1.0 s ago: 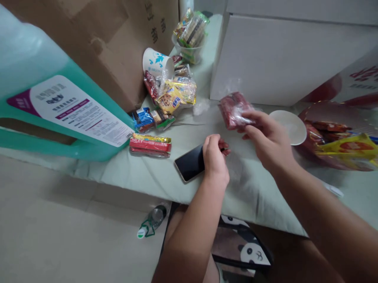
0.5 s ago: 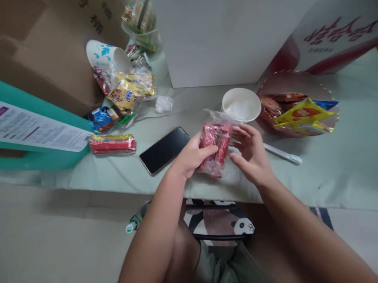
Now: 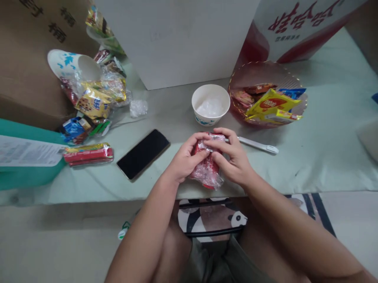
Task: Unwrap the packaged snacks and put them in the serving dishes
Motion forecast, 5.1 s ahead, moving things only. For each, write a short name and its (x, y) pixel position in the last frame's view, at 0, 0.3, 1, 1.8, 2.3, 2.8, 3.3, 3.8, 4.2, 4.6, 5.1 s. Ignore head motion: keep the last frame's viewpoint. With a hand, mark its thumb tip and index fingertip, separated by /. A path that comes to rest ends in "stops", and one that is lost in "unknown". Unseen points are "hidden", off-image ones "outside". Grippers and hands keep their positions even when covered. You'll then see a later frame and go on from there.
bunch of red snack bars: (209, 161) (189, 149) (197, 140) (202, 136) (187, 128) (193, 137) (199, 145) (208, 145) (207, 146) (204, 146) (203, 143)
clear plastic wrap sheet: (209, 168) (188, 145) (198, 136) (206, 133) (188, 129) (192, 136) (196, 142) (207, 146) (205, 147) (199, 145) (198, 144)
white utility knife: (259, 145) (245, 141) (213, 157) (215, 157) (207, 155) (224, 142) (248, 147) stops
left hand: (211, 152)/(209, 138) (184, 137)/(179, 131) (203, 156)/(196, 138) (206, 158)/(203, 147) (197, 148)/(181, 135) unknown
right hand: (212, 153)/(202, 144) (239, 145)/(235, 135) (211, 154)/(207, 151) (207, 152)/(210, 163) (200, 158)/(206, 168) (223, 146)/(224, 148) (221, 155)/(207, 144) (245, 147)/(241, 150) (227, 144)/(221, 133) (227, 144)/(222, 141) (232, 144)/(225, 146)

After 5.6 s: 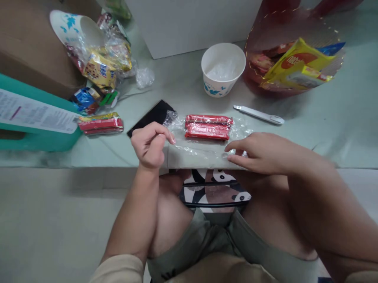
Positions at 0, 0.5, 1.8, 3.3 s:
bunch of red snack bars: (208, 127) (206, 130) (209, 131) (221, 118)
clear plastic wrap sheet: (206, 144) (203, 151) (203, 141) (198, 135)
left hand: (161, 133)/(168, 142) (177, 132)/(177, 126) (181, 113)/(179, 117) (194, 98)/(187, 105)
right hand: (228, 152)/(229, 156) (215, 145)/(213, 146) (209, 139)/(203, 122) (215, 127)/(216, 104)

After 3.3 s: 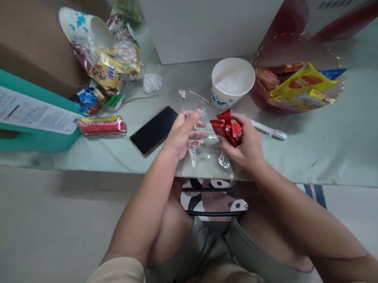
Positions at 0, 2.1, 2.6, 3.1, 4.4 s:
bunch of red snack bars: (228, 129) (306, 49) stops
clear plastic wrap sheet: (206, 145) (223, 143) (224, 141) (225, 136) (213, 126)
left hand: (206, 110)/(196, 114) (204, 139)/(206, 113) (207, 135)/(210, 110) (212, 122)/(205, 109) (184, 127)/(186, 131)

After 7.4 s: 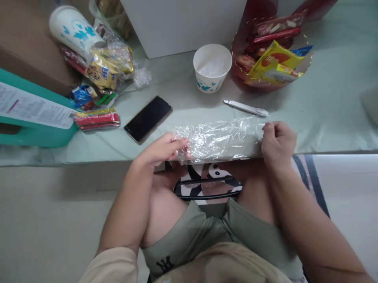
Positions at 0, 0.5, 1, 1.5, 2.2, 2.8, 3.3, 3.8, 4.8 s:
clear plastic wrap sheet: (220, 141) (220, 140) (217, 158) (215, 161) (214, 139) (216, 132) (216, 133) (214, 136) (229, 129)
left hand: (194, 143)/(187, 155) (187, 143)/(177, 154) (183, 129)/(184, 135) (210, 152)/(211, 155) (204, 148)/(200, 154) (200, 135)/(194, 145) (210, 154)/(212, 143) (202, 138)/(203, 140) (213, 143)/(212, 120)
right hand: (266, 122)/(263, 132) (253, 133)/(258, 128) (226, 164)/(227, 166) (227, 160)/(227, 164) (222, 155)/(220, 151) (233, 139)/(241, 126) (218, 154)/(214, 147) (222, 143)/(225, 129) (229, 131)/(227, 136)

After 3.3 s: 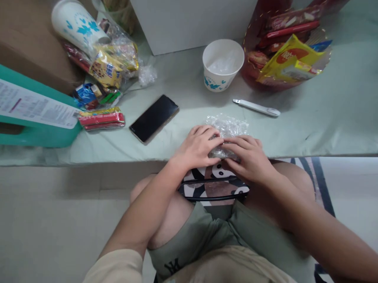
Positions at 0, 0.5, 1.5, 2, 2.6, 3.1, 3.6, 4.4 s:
clear plastic wrap sheet: (226, 134) (225, 136) (241, 130) (236, 144) (232, 141) (229, 139) (232, 143) (236, 139)
left hand: (219, 156)/(221, 144) (211, 139)/(212, 141) (227, 145)/(223, 120) (233, 138)/(230, 143) (235, 139)/(232, 133) (227, 152)/(225, 147) (233, 148)/(225, 148) (235, 134)/(232, 129)
right hand: (228, 155)/(224, 148) (233, 144)/(237, 129) (243, 131)/(238, 137) (231, 140)/(235, 132) (234, 137)/(232, 135) (239, 124)/(239, 136) (248, 121)/(248, 140) (239, 130)/(234, 129)

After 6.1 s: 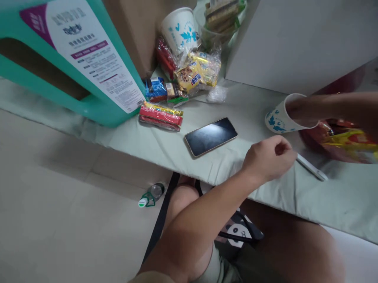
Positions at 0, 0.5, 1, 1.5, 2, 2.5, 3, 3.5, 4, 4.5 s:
white utility knife: (310, 167) (310, 167) (310, 167) (310, 167) (310, 167) (300, 153) (292, 152) (289, 151) (307, 154) (333, 177)
wrapped yellow and red snack bundle: (161, 116) (194, 119) (236, 122) (278, 157) (277, 151) (251, 135) (258, 138) (260, 141) (246, 126) (267, 148)

